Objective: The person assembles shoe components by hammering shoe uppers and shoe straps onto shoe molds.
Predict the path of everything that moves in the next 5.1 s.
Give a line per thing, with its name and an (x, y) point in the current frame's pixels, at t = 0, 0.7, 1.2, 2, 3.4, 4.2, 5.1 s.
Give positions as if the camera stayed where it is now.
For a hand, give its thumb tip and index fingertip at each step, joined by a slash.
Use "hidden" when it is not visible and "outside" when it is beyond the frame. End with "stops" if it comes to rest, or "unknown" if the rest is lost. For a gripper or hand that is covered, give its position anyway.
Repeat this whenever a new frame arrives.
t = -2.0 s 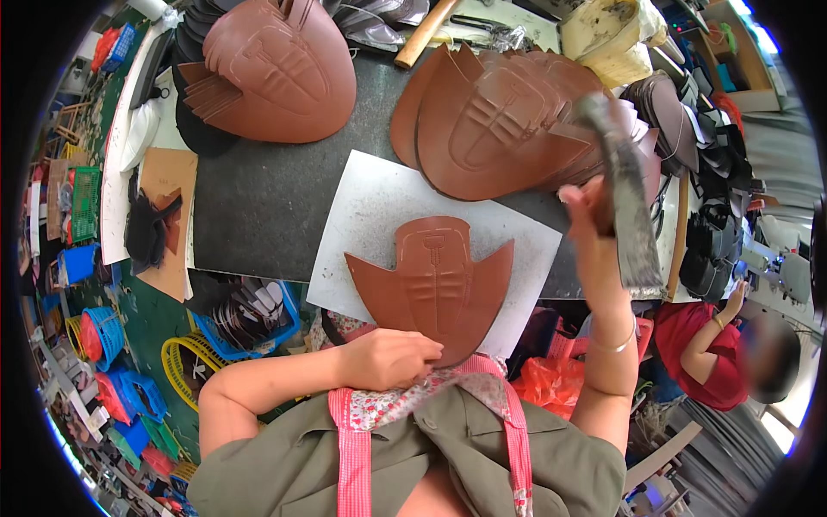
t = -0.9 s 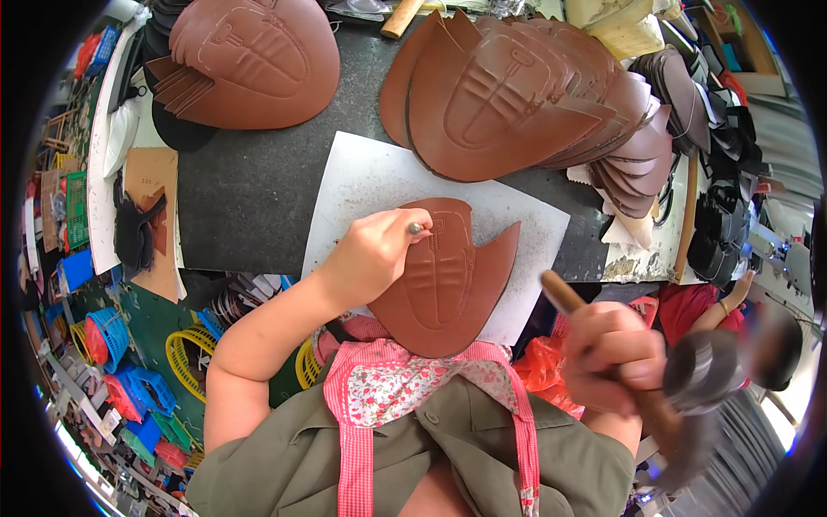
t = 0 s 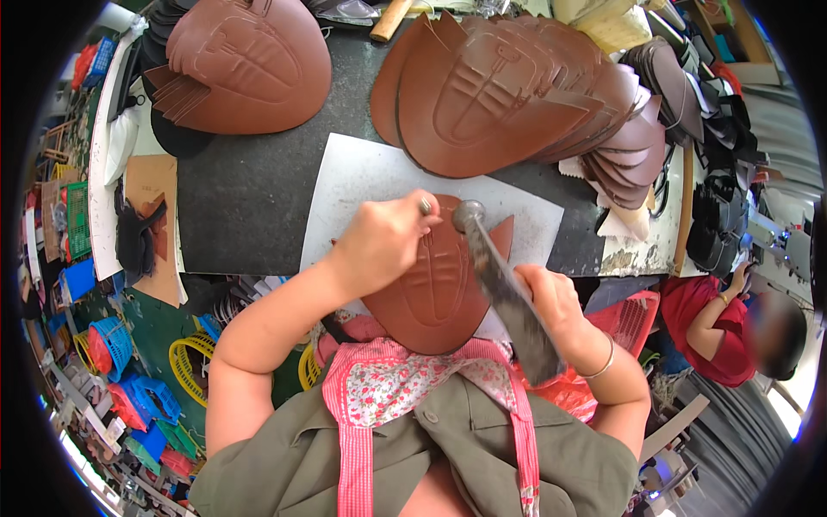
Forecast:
metal hammer with wooden handle: (501, 284) (559, 128) (649, 163) (592, 82) (519, 151) (554, 217) (610, 271)
small metal punch: (425, 208) (309, 97) (369, 113) (472, 151) (385, 226) (385, 217) (405, 209)
brown leather shoe upper: (433, 273) (468, 128) (505, 98) (488, 86) (420, 139) (454, 81) (454, 81)
brown leather shoe upper: (251, 62) (245, 54) (424, 254) (431, 280) stops
left hand: (429, 217)/(428, 216) (283, 119)/(286, 96) (391, 319)/(373, 317) (454, 167)/(455, 141) (408, 229)/(408, 223) (404, 225)/(408, 222) (420, 221)/(420, 216)
right hand: (504, 296)/(514, 276) (546, 158)/(567, 145) (576, 168)/(599, 168) (579, 118)/(595, 116) (496, 178)/(522, 167) (543, 263)/(550, 243) (565, 284)/(563, 293)

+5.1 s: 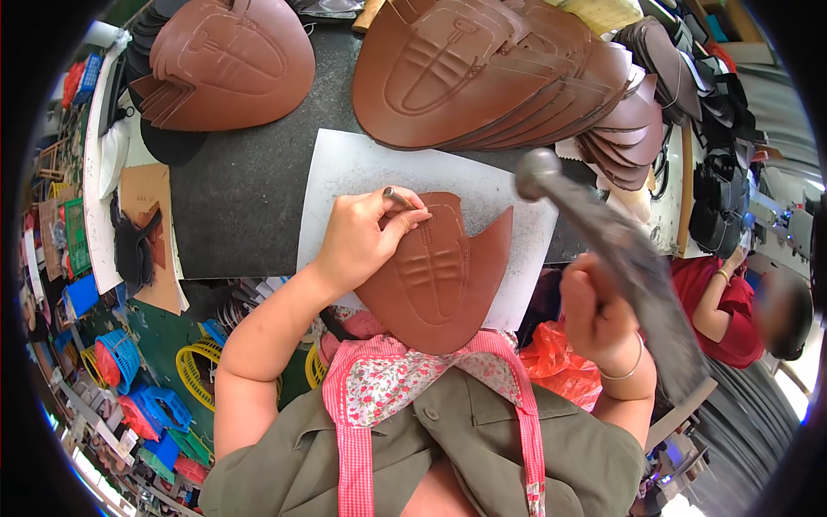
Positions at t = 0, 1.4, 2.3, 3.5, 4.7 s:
metal hammer with wooden handle: (614, 252) (603, 63) (600, 246) (515, 285) (567, 176)
small metal punch: (399, 199) (353, 351) (391, 231) (423, 215) (406, 321)
brown leather shoe upper: (234, 59) (414, 246) (458, 72) stops
brown leather shoe upper: hidden (231, 54) (231, 54) (231, 54) (420, 272)
left hand: (415, 210)/(415, 206) (375, 307)/(361, 305) (397, 231)/(408, 224) (425, 225)/(427, 216) (413, 316)/(421, 308)
right hand: (568, 268)/(566, 277) (578, 98)/(603, 90) (564, 270)/(557, 257) (511, 295)/(517, 276) (539, 214)/(537, 194)

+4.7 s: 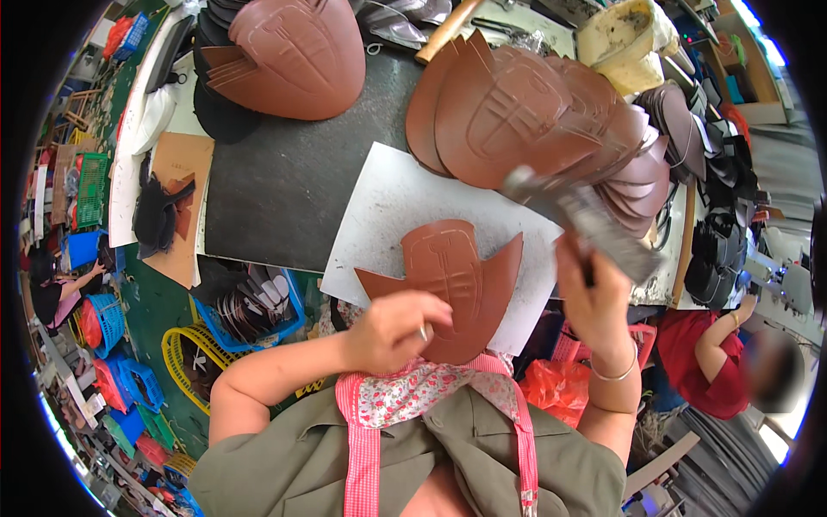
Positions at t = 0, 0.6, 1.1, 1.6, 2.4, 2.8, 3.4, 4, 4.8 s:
metal hammer with wooden handle: (584, 220) (535, 269) (687, 412) (706, 334) (547, 162) (601, 106) (517, 269) (503, 305) (672, 429)
small metal punch: (423, 332) (404, 234) (428, 248) (424, 231) (330, 92) (403, 341) (415, 216) (433, 224) (458, 235)
brown leather shoe upper: (446, 287) (451, 286) (451, 286) (451, 286) (468, 169) (488, 114) stops
brown leather shoe upper: (297, 52) (297, 52) (297, 52) (297, 52) (306, 54) (449, 276) (451, 285) stops
left hand: (430, 328)/(439, 321) (417, 241)/(423, 238) (429, 249)/(437, 241) (432, 239)/(436, 233) (313, 114)/(314, 92) (406, 327)/(394, 330) (434, 229)/(438, 228) (447, 232)/(447, 229) (456, 236)/(463, 231)
right hand: (558, 249)/(558, 232) (521, 301)/(523, 286) (614, 418)/(614, 368) (610, 357)/(611, 340) (537, 176)/(553, 176) (592, 122)/(613, 122) (514, 302)/(517, 280) (509, 322)/(517, 294) (612, 416)/(617, 361)

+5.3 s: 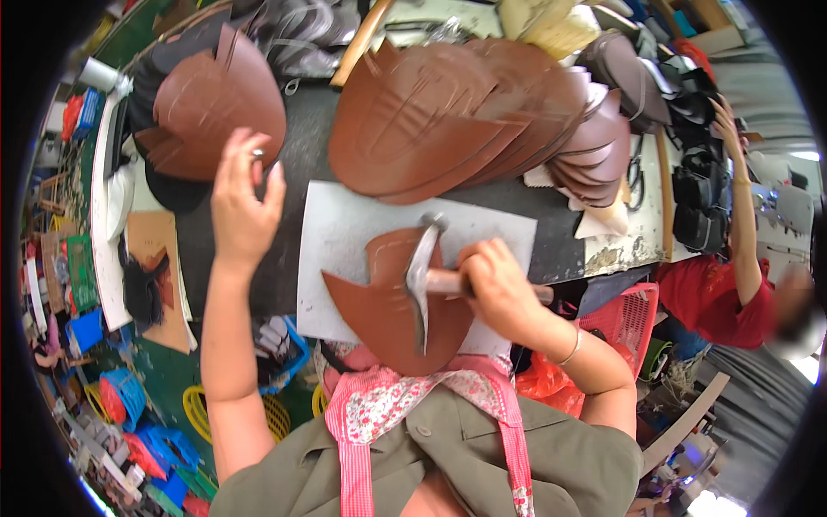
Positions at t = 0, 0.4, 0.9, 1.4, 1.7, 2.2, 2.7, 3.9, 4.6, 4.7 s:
metal hammer with wooden handle: (424, 278) (415, 98) (704, 441) (691, 492) (673, 479) (487, 283) (491, 286) (563, 283) (451, 276) (446, 292)
small metal punch: (257, 155) (248, 150) hidden hidden hidden (373, 260) (374, 258) (388, 253) (302, 167) (308, 180)
brown leather shoe upper: (403, 300) (415, 130) (401, 128) stops
brown leather shoe upper: (220, 110) (215, 109) (189, 121) (432, 295) (425, 312) (429, 306) (429, 306) (429, 306) (426, 307) (420, 319)
left hand: (268, 166)/(262, 163) (231, 173)/(232, 151) (169, 184)/(169, 203) (418, 358)/(414, 351) (410, 356)/(401, 358) (393, 267)/(395, 262) (389, 265)/(394, 262) (399, 261)/(403, 256) (301, 188)/(295, 160) (252, 169)/(245, 136)
right hand: (468, 290)/(468, 272) (477, 121)/(477, 110) (678, 431)/(645, 446) outside/(630, 501) (640, 481)/(611, 467) (492, 316)/(482, 293) (497, 323)/(492, 288) (524, 311)/(519, 283) (477, 278)/(483, 261) (482, 288)/(477, 278)

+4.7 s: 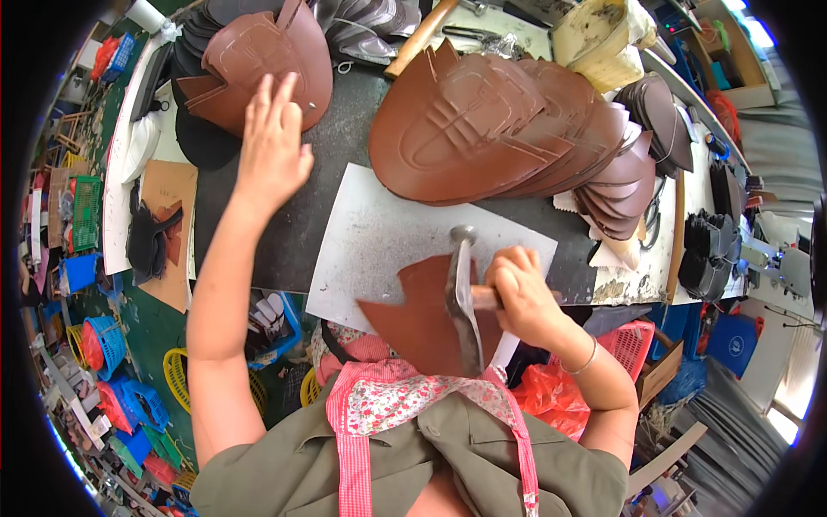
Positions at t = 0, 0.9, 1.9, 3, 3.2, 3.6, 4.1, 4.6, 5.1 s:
metal hammer with wooden handle: (463, 295) (502, 277) (514, 307) (459, 309) (517, 112) (610, 142) (479, 287) (519, 281) (514, 315)
small metal punch: (353, 159) (399, 302) (403, 235) (299, 92) (315, 108) (343, 178) (395, 291) (400, 239) (420, 230)
brown leather shoe upper: (433, 317) (468, 132) (468, 132) (468, 132) hidden hidden hidden hidden hidden
brown leather shoe upper: (266, 70) (437, 296) (436, 301) (405, 310) (446, 149) (412, 129) stops
brown leather shoe upper: hidden (271, 74) (271, 74) (266, 68) (270, 71) (277, 92) (443, 295) stops
left hand: (295, 136)/(297, 102) (415, 301)/(404, 302) (409, 248)/(416, 247) (293, 121)/(286, 95) (288, 138)/(293, 106) (280, 140)/(275, 119) (393, 289)/(402, 295) (415, 246)/(421, 246) (426, 246)/(431, 238)
right hand: (497, 298)/(496, 286) (503, 308)/(500, 288) (499, 322)/(501, 302) (484, 287)/(486, 279) (505, 149)/(522, 145) (556, 154)/(590, 149) (492, 319)/(488, 291) (512, 313)/(506, 290) (500, 323)/(504, 295)

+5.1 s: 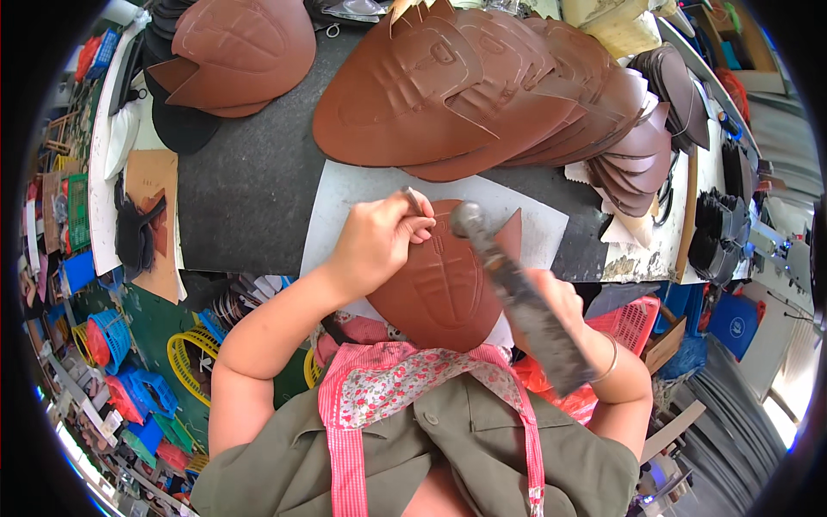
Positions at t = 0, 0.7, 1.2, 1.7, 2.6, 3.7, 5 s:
metal hammer with wooden handle: (519, 295) (510, 271) (491, 246) (541, 68) (545, 257) (678, 441) (603, 145)
small metal punch: (415, 202) (419, 195) hidden hidden (393, 217) (439, 225) (431, 347)
brown leather shoe upper: (442, 274) (442, 274) (412, 242) (435, 98) (435, 98) (435, 98) hidden
brown leather shoe upper: (243, 45) (243, 45) (236, 42) (384, 197) (441, 277) stops
brown leather shoe upper: hidden hidden hidden (232, 51) (232, 51) (232, 51) (436, 280)
left hand: (422, 218)/(428, 210) (430, 214)/(430, 208) (255, 100)/(255, 75) (337, 292)/(328, 273) (412, 230)/(416, 226) (436, 233)/(434, 227) (424, 360)/(407, 344)
right hand: (504, 301)/(509, 273) (506, 285)/(517, 265) (493, 239)/(502, 228) (522, 106)/(556, 96) (521, 294)/(519, 273) (570, 374)/(596, 357) (552, 163)/(566, 153)

